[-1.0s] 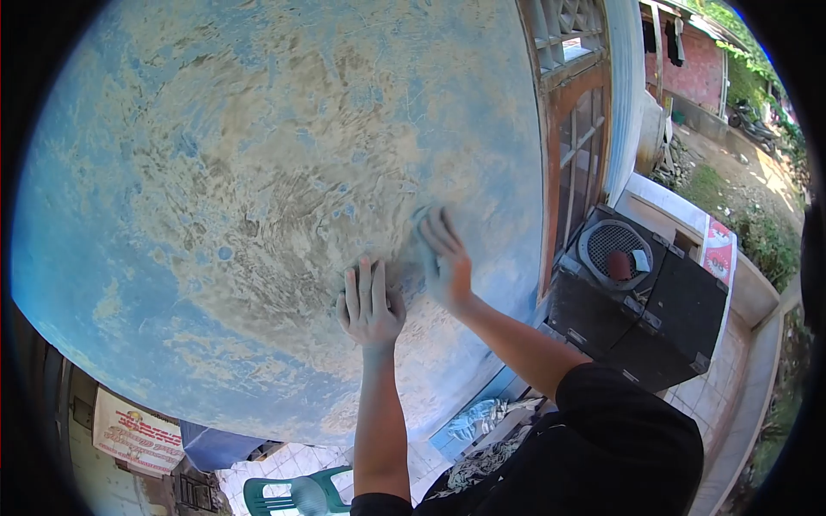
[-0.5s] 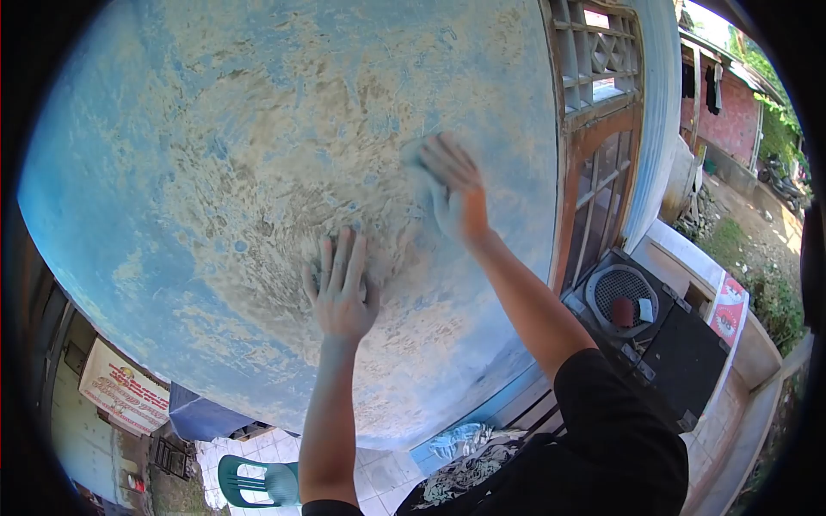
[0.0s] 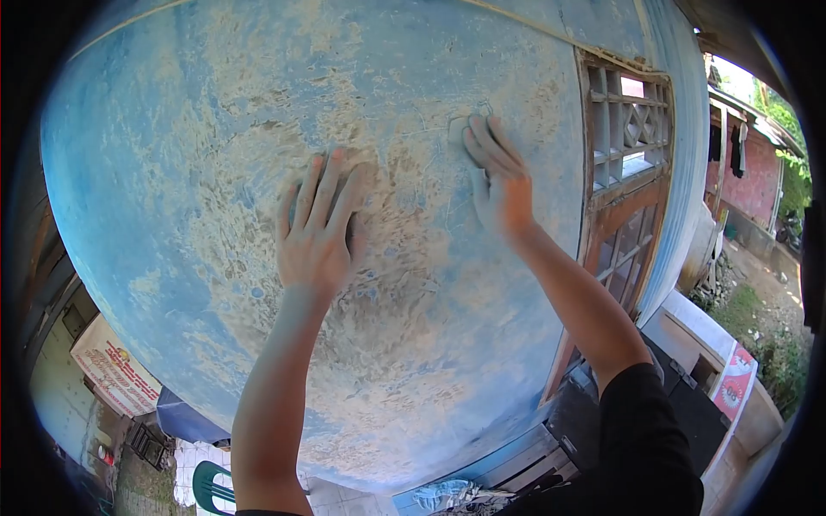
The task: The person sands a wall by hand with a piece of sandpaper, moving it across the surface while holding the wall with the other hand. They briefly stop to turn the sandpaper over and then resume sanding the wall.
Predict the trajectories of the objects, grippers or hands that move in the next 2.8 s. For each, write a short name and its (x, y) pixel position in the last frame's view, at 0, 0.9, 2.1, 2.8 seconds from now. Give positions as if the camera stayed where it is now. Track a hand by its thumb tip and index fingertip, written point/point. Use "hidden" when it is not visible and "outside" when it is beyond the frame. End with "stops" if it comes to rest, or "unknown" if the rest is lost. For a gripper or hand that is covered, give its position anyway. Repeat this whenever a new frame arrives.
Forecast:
blue-gray piece of sandpaper: (470, 137) (411, 221) (416, 208) (404, 194)
left hand: (347, 213)/(356, 167) (351, 221)/(353, 184) (345, 231)/(353, 197) (348, 228)/(354, 201)
right hand: (476, 163)/(463, 133) (429, 235)/(399, 222) (437, 198)/(414, 184) (412, 214)/(400, 191)

